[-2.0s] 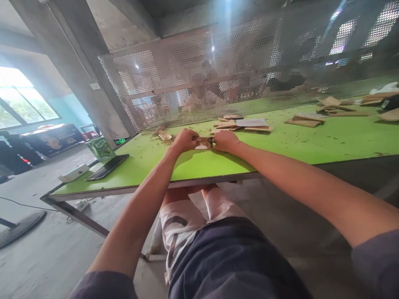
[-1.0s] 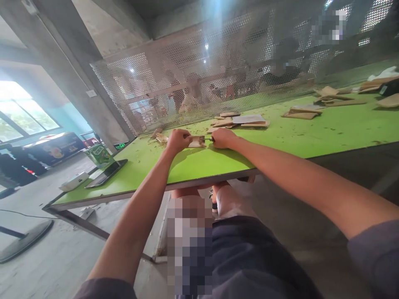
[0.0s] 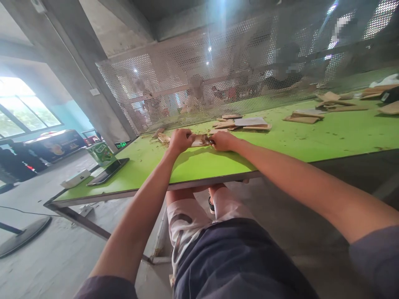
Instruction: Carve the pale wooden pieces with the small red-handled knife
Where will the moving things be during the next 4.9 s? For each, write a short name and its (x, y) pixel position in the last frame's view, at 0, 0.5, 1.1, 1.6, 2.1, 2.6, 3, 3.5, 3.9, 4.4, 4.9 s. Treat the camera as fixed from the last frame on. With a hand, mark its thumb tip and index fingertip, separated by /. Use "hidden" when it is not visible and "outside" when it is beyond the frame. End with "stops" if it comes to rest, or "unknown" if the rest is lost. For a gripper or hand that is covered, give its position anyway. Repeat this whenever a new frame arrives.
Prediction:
left hand: (194, 135)/(192, 139) (197, 133)/(195, 136) (196, 133)/(195, 141) (198, 134)/(196, 137) (198, 137)/(195, 145) (196, 134)/(195, 140) (199, 136)/(198, 141) (195, 133)/(189, 140) (196, 133)/(193, 140) (196, 135)/(192, 142) (202, 148)/(199, 148)
right hand: (213, 144)/(212, 143) (215, 145)/(215, 142) (219, 136)/(218, 134) (217, 144)/(217, 142) (219, 142)/(217, 139) (216, 145)/(216, 142) (219, 145)/(218, 140) (218, 133)/(218, 135) (215, 145)/(215, 142) (218, 138)/(218, 137) (218, 143)/(219, 140)

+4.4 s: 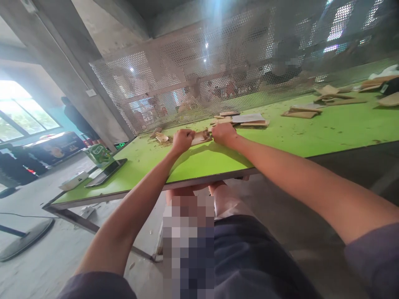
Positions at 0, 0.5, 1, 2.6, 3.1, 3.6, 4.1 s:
pale flat wooden piece: (199, 138) (200, 146) (202, 144) (200, 135) stops
left hand: (194, 133)/(190, 141) (200, 146)/(197, 147) (202, 150)/(197, 147) (192, 143)/(194, 137) (189, 140)/(191, 133) (190, 138)/(192, 130) (188, 137)/(191, 131)

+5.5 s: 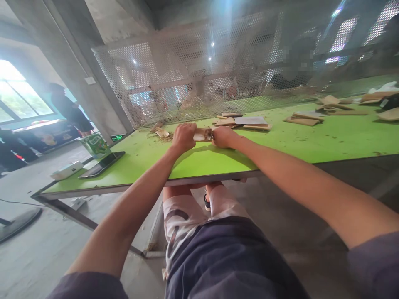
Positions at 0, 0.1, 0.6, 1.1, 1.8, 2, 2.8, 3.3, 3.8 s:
pale flat wooden piece: (201, 135) (201, 135) (199, 131) (200, 134) (199, 130) (199, 130) (193, 126) (199, 130) (198, 134)
small red-handled knife: (213, 136) (213, 136) (212, 128) (211, 135) (213, 127) (213, 127) (223, 119) (219, 127) (220, 131)
left hand: (190, 138)/(195, 133) (190, 137)/(195, 132) (192, 139)/(194, 133) (190, 137)/(194, 132) (192, 139)/(193, 132) (193, 138)/(194, 133) (188, 136)/(187, 129) (191, 133)/(196, 129) (197, 140)/(198, 134)

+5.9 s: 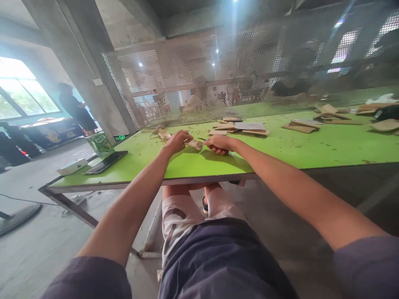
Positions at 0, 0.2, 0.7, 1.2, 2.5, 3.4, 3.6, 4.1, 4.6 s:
right hand: (205, 144)/(210, 151) (205, 143)/(209, 146) (204, 148)/(209, 150) (209, 152)/(211, 152) (208, 147)/(215, 149) (203, 153)/(212, 157) (203, 153)/(214, 155) (204, 146)/(212, 150) (205, 144)/(212, 152)

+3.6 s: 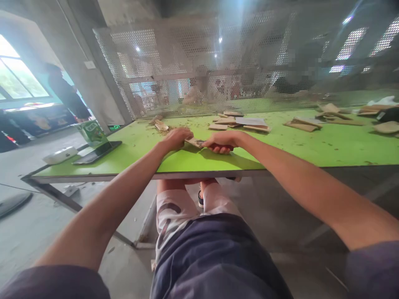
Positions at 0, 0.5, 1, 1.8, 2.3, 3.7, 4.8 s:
pale flat wooden piece: (195, 144) (193, 143) (192, 139) (192, 140) (195, 141) (192, 134) (190, 138)
small red-handled knife: (205, 145) (207, 136) stops
left hand: (181, 142)/(189, 143) (182, 143)/(188, 140) (183, 141)/(187, 135) (183, 143)/(186, 137) (196, 147)/(192, 138) (190, 127)/(187, 127) (187, 130)/(181, 133)
right hand: (202, 148)/(213, 150) (203, 140)/(211, 145) (204, 138)/(210, 147) (203, 140)/(208, 143) (206, 138)/(210, 141) stops

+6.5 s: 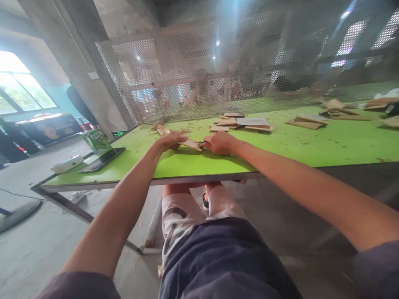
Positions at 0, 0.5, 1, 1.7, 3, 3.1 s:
right hand: (203, 145)/(207, 145) (202, 147)/(207, 146) (201, 150)/(207, 153) (206, 148)/(210, 148) (210, 155)/(215, 155) (210, 153)/(215, 153)

